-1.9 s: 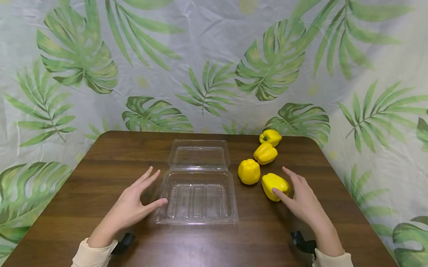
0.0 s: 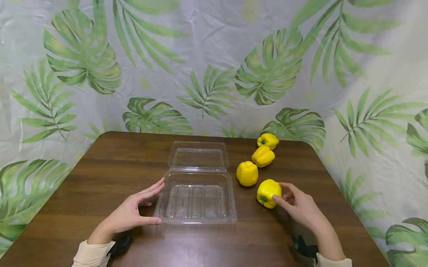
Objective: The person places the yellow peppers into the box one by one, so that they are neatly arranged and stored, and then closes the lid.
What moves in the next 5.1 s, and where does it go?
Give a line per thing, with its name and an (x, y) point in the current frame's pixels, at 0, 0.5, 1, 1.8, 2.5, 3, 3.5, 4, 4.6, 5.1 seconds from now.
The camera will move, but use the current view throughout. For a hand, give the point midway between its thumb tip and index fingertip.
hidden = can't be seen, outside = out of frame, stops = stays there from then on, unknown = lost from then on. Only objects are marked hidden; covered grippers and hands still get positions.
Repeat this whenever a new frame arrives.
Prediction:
yellow bell pepper: (269, 194) (269, 193) (264, 193) (264, 192) (263, 187) (259, 181) (254, 176) (245, 173) (232, 173) (222, 173)
right hand: (278, 189) (277, 186) (270, 189) (265, 188) (265, 183) (262, 178) (256, 173) (247, 171) (235, 170) (225, 170)

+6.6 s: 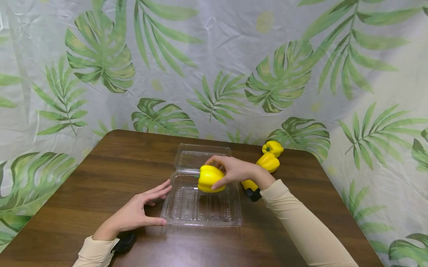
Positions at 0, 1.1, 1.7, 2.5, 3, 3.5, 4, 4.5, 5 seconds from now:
yellow bell pepper: (211, 179) (200, 183) (196, 188) (190, 191) (191, 193) (190, 189) stops
right hand: (212, 176) (199, 180) (195, 186) (189, 188) (190, 188) (190, 186) (189, 186) (190, 185) (193, 182)

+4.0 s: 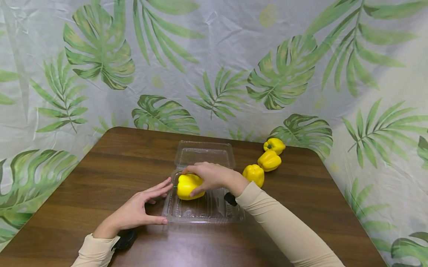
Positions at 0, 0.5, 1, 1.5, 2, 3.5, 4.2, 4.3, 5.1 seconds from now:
right hand: (190, 184) (191, 183) (194, 180) (207, 171) (227, 165) (255, 172) stops

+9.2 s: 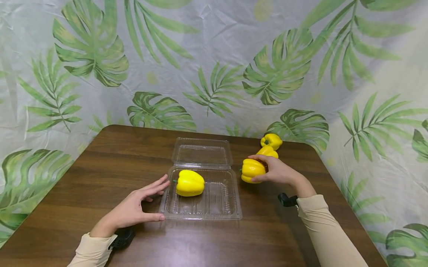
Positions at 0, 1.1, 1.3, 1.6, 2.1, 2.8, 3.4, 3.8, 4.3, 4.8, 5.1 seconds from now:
yellow bell pepper: (253, 171) (246, 170) (245, 170) (240, 172) (234, 174) (226, 176) (216, 180) (215, 180) (215, 184) (215, 185) (218, 187)
right hand: (252, 168) (245, 168) (243, 168) (239, 170) (232, 171) (224, 173) (215, 178) (214, 179) (214, 181) stops

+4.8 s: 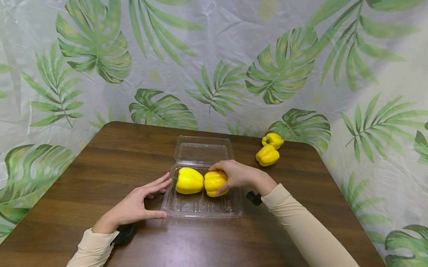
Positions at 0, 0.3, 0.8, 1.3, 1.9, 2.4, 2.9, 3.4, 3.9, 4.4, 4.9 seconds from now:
right hand: (215, 181) (217, 180) (219, 181) (217, 180) (217, 181) (219, 179) (227, 165) (239, 153) (258, 145) (273, 143) (277, 148)

